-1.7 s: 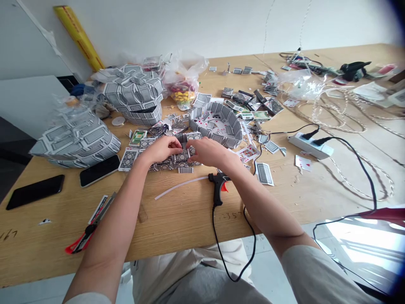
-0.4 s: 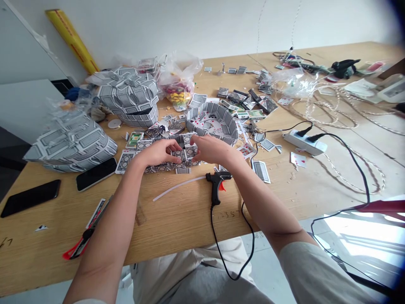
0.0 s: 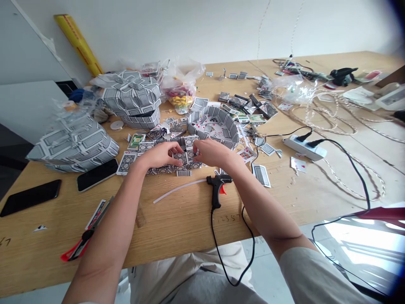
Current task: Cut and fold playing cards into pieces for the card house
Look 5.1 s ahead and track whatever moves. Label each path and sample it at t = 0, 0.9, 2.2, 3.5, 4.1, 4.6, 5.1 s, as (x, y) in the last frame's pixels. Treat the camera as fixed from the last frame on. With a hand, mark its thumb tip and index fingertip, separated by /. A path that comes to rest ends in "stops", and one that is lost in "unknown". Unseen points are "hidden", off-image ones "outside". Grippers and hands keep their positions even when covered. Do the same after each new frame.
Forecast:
small folded card piece: (187, 158) (174, 177) (179, 211) stops
diamond face playing card: (126, 164) (126, 164) (126, 164) (126, 164) (122, 153) (179, 135) (179, 122)
left hand: (186, 166)/(182, 155) (178, 186)/(179, 172) (162, 223)/(165, 225) (129, 169)/(122, 168) (126, 156)/(115, 156) (179, 153)/(183, 124) (170, 147)/(157, 101)
right hand: (196, 158)/(194, 154) (202, 127)/(203, 133) (228, 153)/(265, 185) (215, 136)/(253, 166) (205, 136)/(238, 163) (196, 135)/(196, 91) (183, 151)/(187, 121)

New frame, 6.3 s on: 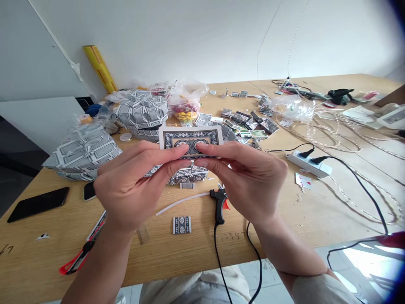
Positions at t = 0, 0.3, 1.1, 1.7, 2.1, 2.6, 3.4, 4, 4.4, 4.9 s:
diamond face playing card: (191, 143) (191, 145) (190, 153) (193, 152) (193, 152) (193, 154) (195, 152) (190, 150) stops
left hand: (188, 159)/(193, 144) (189, 163)/(191, 147) (191, 155)/(184, 148) (188, 151)/(185, 145) (190, 154)/(189, 149) (189, 154)/(189, 150) (190, 147)/(187, 152) (181, 148)/(182, 147) (174, 146)/(178, 155) (183, 149)/(182, 151)
right hand: (199, 161)/(197, 148) (200, 157)/(197, 149) (194, 157)/(197, 154) (190, 155)/(189, 148) (196, 156)/(190, 152) (191, 159)/(190, 152) (196, 150)/(195, 149) (197, 150)/(194, 149) (195, 157)/(191, 156) (188, 159)/(191, 148)

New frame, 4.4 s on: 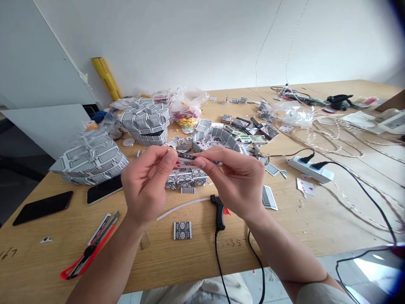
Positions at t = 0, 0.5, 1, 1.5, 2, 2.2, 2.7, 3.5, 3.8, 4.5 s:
diamond face playing card: (190, 158) (190, 159) (187, 161) (189, 165) (188, 166) (190, 165) (188, 162) (185, 174) (173, 244) (166, 257)
left hand: (175, 153)/(179, 161) (183, 155)/(182, 157) (176, 158)/(180, 164) (189, 168)/(188, 166) (186, 165)/(188, 165) (188, 165)/(185, 165) (185, 160)/(183, 161) (170, 161)/(162, 182) (163, 238)/(155, 260) (143, 255)/(141, 273)
right hand: (194, 162)/(191, 162) (189, 165)/(191, 155) (196, 167)/(195, 160) (191, 173)/(191, 168) (193, 171)/(192, 165) (194, 169)/(193, 164) (195, 161)/(189, 161) (188, 163)/(190, 168) (173, 227)/(175, 229) (171, 262)/(160, 254)

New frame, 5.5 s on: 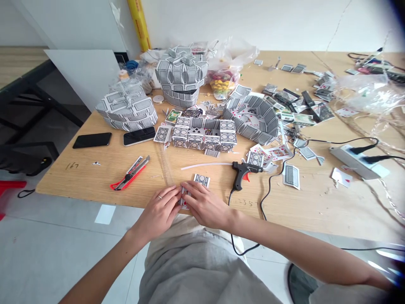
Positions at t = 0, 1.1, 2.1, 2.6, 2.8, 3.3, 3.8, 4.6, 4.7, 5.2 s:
clear plastic ruler: (166, 167) (169, 181) (132, 213) (176, 194) (177, 194) (177, 194) (177, 196) (177, 198) (177, 199) (129, 248)
left hand: (179, 205)/(185, 197) (164, 213)/(168, 201) (149, 177)/(150, 187) (176, 192)/(175, 190) (176, 193)/(176, 192) (174, 195)/(177, 192) (175, 196)/(175, 196) (175, 199)/(172, 206) (175, 200)/(173, 207) (174, 207)/(173, 214)
right hand: (189, 205)/(185, 201) (181, 203)/(181, 200) (184, 198)/(179, 194) (190, 196)/(177, 191) (189, 195)/(178, 191) (187, 195)/(178, 191) (182, 202)/(179, 191) stops

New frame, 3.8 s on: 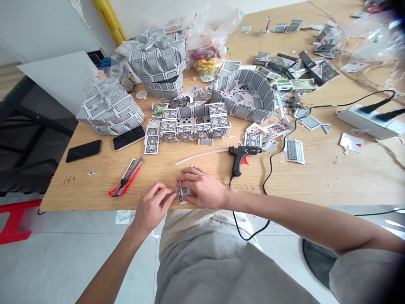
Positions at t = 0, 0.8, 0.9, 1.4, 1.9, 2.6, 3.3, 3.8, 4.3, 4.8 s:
clear plastic ruler: (175, 193) (175, 195) (176, 196) (133, 252) (130, 251) (123, 199) (126, 171) (121, 165) (162, 163) (159, 173)
left hand: (174, 193)/(174, 193) (174, 196)/(173, 204) (174, 197)/(174, 204) (174, 204)/(174, 211) (174, 205)/(173, 212) (172, 185)/(168, 188) (175, 182)/(165, 183) (169, 173)/(161, 175) (158, 154)/(163, 148) (136, 175)/(133, 174)
right hand: (181, 198)/(177, 187) (183, 197)/(177, 189) (183, 197)/(177, 189) (183, 197)/(177, 189) (183, 198)/(177, 188) (187, 199)/(180, 199) (188, 200)/(183, 200) (188, 201)/(182, 202) (186, 202)/(175, 193) (187, 203)/(177, 199)

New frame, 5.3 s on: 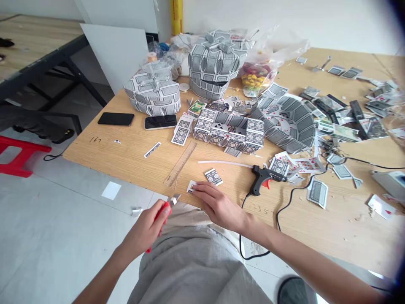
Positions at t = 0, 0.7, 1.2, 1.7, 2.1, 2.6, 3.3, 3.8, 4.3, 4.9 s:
diamond face playing card: (192, 187) (189, 194) (188, 193) (186, 193) (186, 193) (181, 194) (178, 193) stops
red utility knife: (163, 220) (167, 225) (166, 224) (162, 224) (165, 226) (164, 229) (160, 225) (162, 227) stops
left hand: (171, 207)/(164, 221) (179, 208)/(173, 221) (179, 205)/(172, 218) (175, 204)/(167, 219) (177, 206)/(170, 222) (174, 209)/(169, 223) (170, 205)/(165, 220) (172, 207)/(167, 222) stops
right hand: (204, 201)/(188, 193) (202, 205)/(187, 201) (201, 205)/(187, 201) (198, 209)/(184, 200) (196, 213)/(183, 200) (190, 214)/(177, 199) (187, 209)/(177, 198) (186, 210)/(176, 198) (190, 209)/(176, 198) (191, 210)/(178, 198)

